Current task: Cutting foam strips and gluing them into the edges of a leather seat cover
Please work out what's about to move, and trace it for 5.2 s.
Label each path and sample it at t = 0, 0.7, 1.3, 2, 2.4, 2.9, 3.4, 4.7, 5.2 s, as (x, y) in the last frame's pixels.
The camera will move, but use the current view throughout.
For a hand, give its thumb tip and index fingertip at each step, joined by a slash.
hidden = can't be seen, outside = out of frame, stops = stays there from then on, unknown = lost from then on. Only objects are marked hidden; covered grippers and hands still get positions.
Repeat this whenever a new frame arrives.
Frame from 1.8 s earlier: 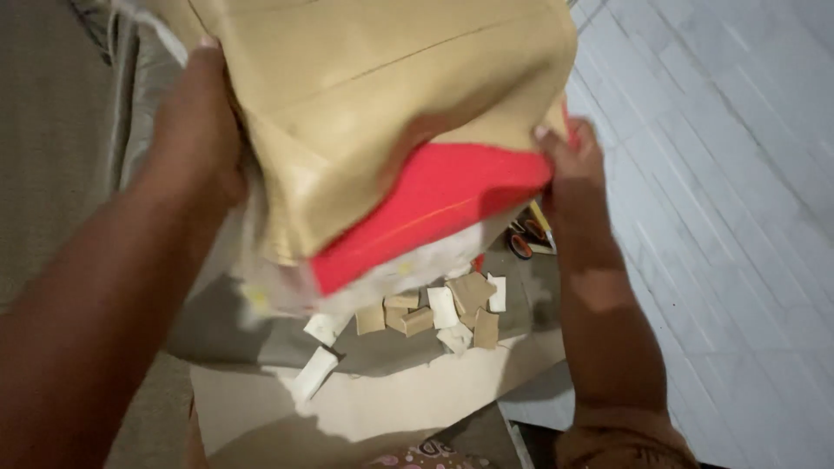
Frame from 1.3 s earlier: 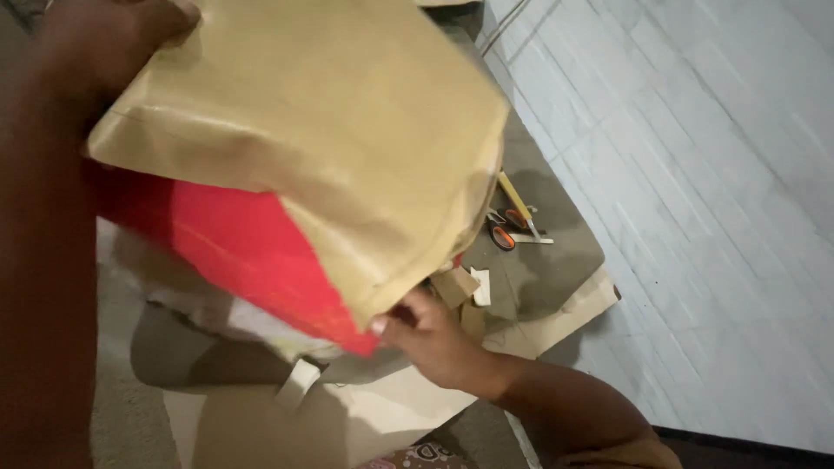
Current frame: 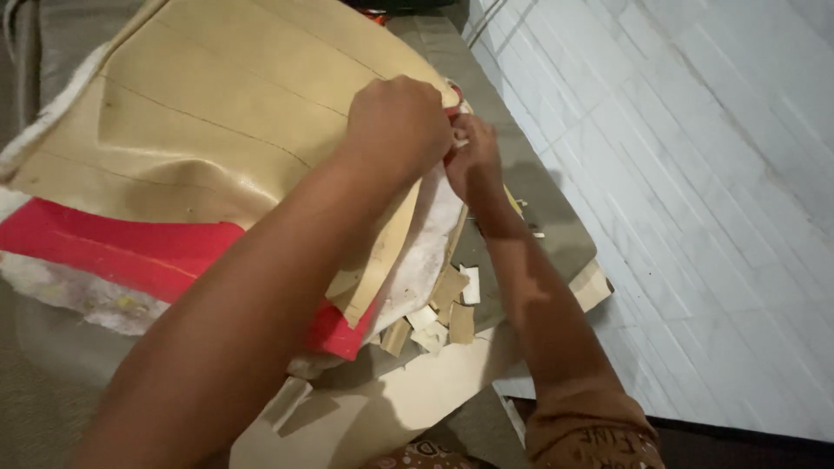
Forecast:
tan leather seat cover with red foam and white padding: (235, 156) (229, 143) (230, 145) (246, 172) (233, 165) (217, 154) (218, 155) (224, 147) (220, 147)
left hand: (431, 126)/(425, 119) (429, 110)/(422, 118) (423, 118)/(419, 124) (396, 265)/(388, 240) (365, 280)/(356, 266) (345, 256)/(350, 213) (319, 271)/(323, 229) (335, 230)/(330, 223) (337, 224)/(330, 218)
right hand: (449, 128)/(439, 123) (441, 107)/(433, 108) (420, 112)/(423, 108) (429, 288)/(415, 277) (369, 253)/(368, 256) (308, 288)/(316, 291) (363, 245)/(375, 234) (411, 233)/(417, 217) (399, 229)/(399, 204)

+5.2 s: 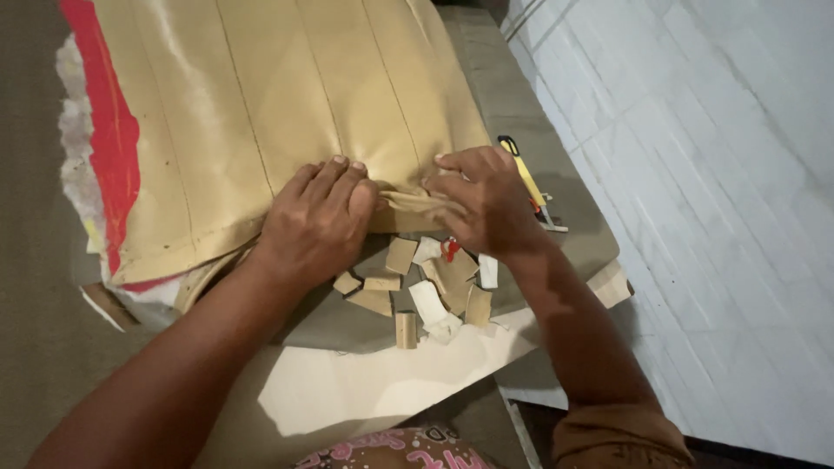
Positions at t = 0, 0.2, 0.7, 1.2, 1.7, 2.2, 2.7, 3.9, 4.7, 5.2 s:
tan leather seat cover with red foam and white padding: (267, 115) (266, 118) (254, 112) (256, 112) (244, 109) (255, 114) (258, 114) (276, 122) (262, 119) (248, 111)
left hand: (370, 194)/(363, 190) (370, 196)/(361, 189) (342, 229)/(335, 201) (261, 243)/(257, 238) (288, 235)/(284, 187) (301, 217)/(294, 189) (355, 204)/(350, 202) (423, 182)/(421, 174) (410, 188)/(408, 172) (297, 201)/(293, 198)
right hand: (426, 210)/(428, 186) (419, 208)/(424, 184) (382, 195)/(376, 174) (330, 248)/(310, 200) (307, 202)/(308, 197) (373, 205)/(368, 183) (403, 214)/(411, 186) (448, 220)/(467, 183) (423, 180)/(421, 167) (320, 234)/(308, 184)

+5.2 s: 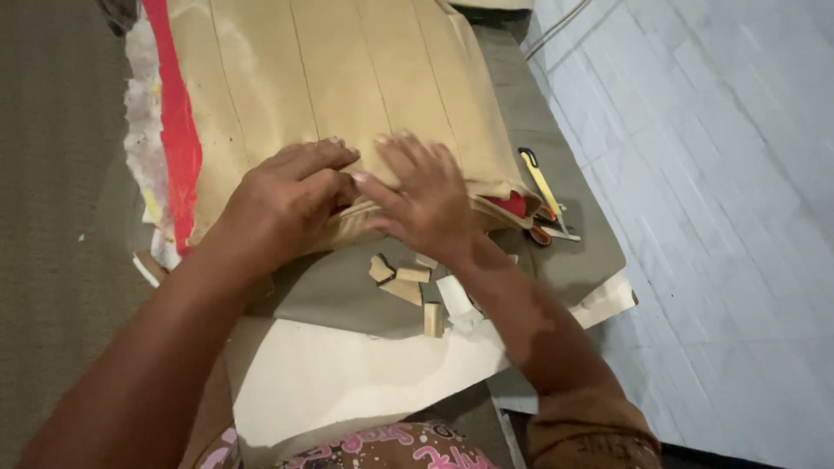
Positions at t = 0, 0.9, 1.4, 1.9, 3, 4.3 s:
left hand: (355, 190)/(353, 187) (330, 218)/(322, 206) (312, 189)/(314, 188) (354, 207)/(350, 172) (399, 192)/(393, 150) (393, 186)/(389, 169)
right hand: (364, 225)/(361, 176) (338, 204)/(343, 188) (323, 206)/(355, 181) (389, 191)/(418, 162) (423, 218)/(453, 160) (409, 184)/(415, 173)

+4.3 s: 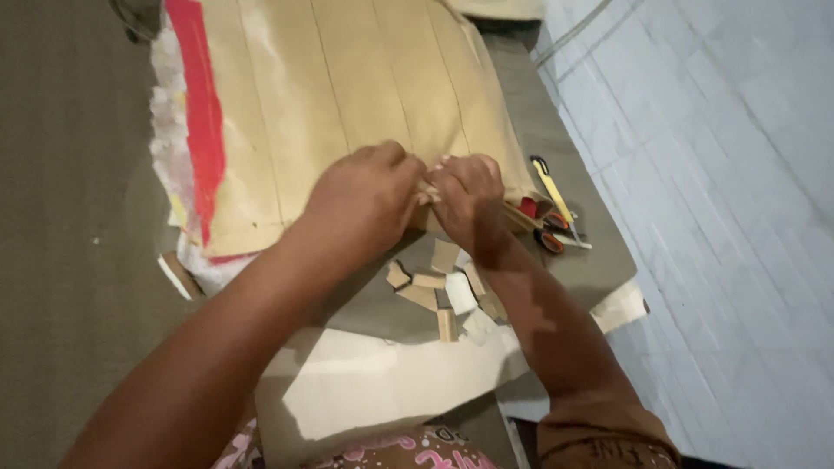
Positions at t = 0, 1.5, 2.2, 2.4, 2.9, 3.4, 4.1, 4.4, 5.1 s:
tan leather seat cover with red foam and white padding: (332, 107) (344, 120) (356, 124) (355, 127) (359, 121) (352, 121) stops
left hand: (414, 189)/(410, 173) (375, 226)/(367, 200) (355, 254)/(359, 244) (347, 252)/(351, 248) (418, 191)/(431, 135) (410, 188)/(423, 131) (396, 238)/(399, 211) (391, 224)/(389, 211) (379, 228)/(367, 224)
right hand: (425, 186)/(431, 175) (454, 191)/(441, 126) (436, 206)/(436, 202) (446, 209)/(446, 206) (434, 202)/(446, 173) (432, 196)/(451, 127) (404, 264)/(404, 240) (393, 278)/(400, 276) (414, 248)/(423, 215)

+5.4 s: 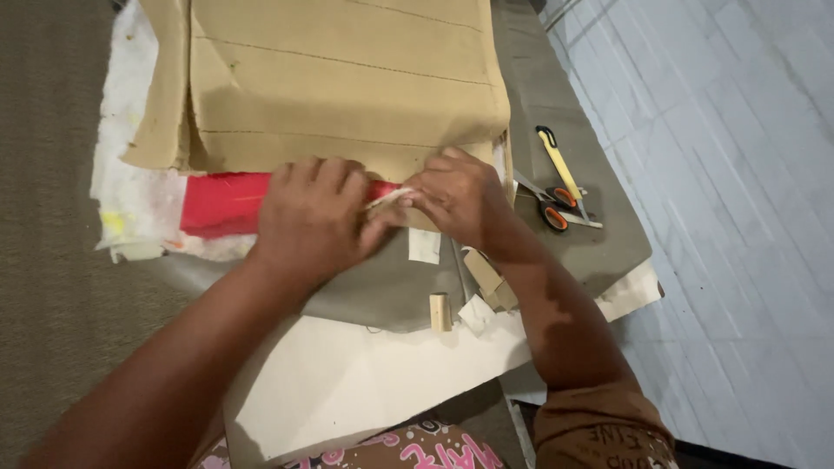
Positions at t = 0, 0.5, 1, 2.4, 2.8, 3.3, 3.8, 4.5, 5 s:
tan leather seat cover with red foam and white padding: (319, 85) (319, 88) (317, 89) (319, 82) (325, 79) (317, 76) (318, 66) (332, 74) (321, 77)
left hand: (386, 204)/(364, 188) (396, 185)/(383, 185) (411, 181)/(405, 185) (371, 223)/(346, 187) (316, 185)/(303, 183) (323, 225)/(299, 186) (277, 166)/(260, 172) (347, 204)/(345, 187) (432, 155)/(437, 108)
right hand: (397, 200)/(407, 198) (424, 204)/(430, 200) (439, 235)/(445, 183) (383, 181)/(397, 183) (379, 191)/(398, 183) (336, 196)/(359, 194) (315, 210)/(350, 190) (391, 194)/(407, 186) (453, 153)/(460, 132)

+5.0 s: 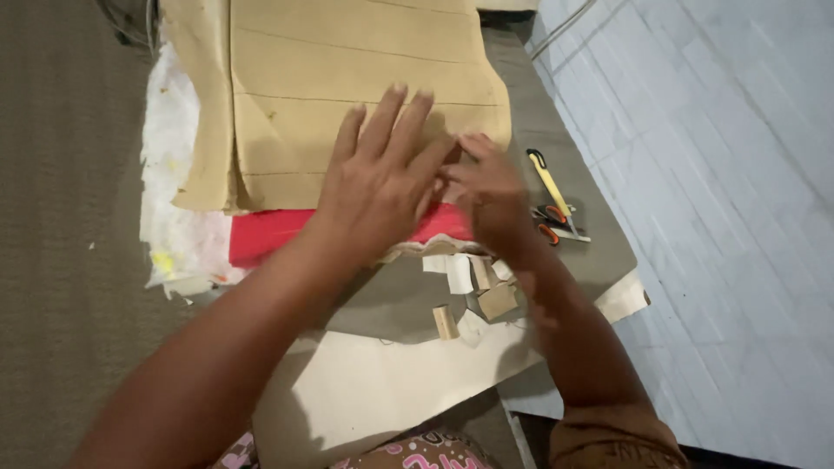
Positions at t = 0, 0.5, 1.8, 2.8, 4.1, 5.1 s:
tan leather seat cover with red foam and white padding: (339, 117) (336, 120) (326, 125) (334, 120) (333, 133) (339, 132)
glue tube with red cap: (509, 261) (509, 261) (509, 261) (509, 261) (509, 261) (474, 229)
left hand: (438, 184)/(442, 144) (428, 180)/(443, 142) (460, 203)/(452, 201) (442, 215)/(442, 210) (432, 200)/(430, 193) (393, 285)/(387, 281)
right hand: (455, 179)/(461, 160) (514, 171)/(517, 154) (462, 224)/(466, 200) (461, 241)/(474, 201) (486, 229)/(498, 202) (458, 241)/(452, 217)

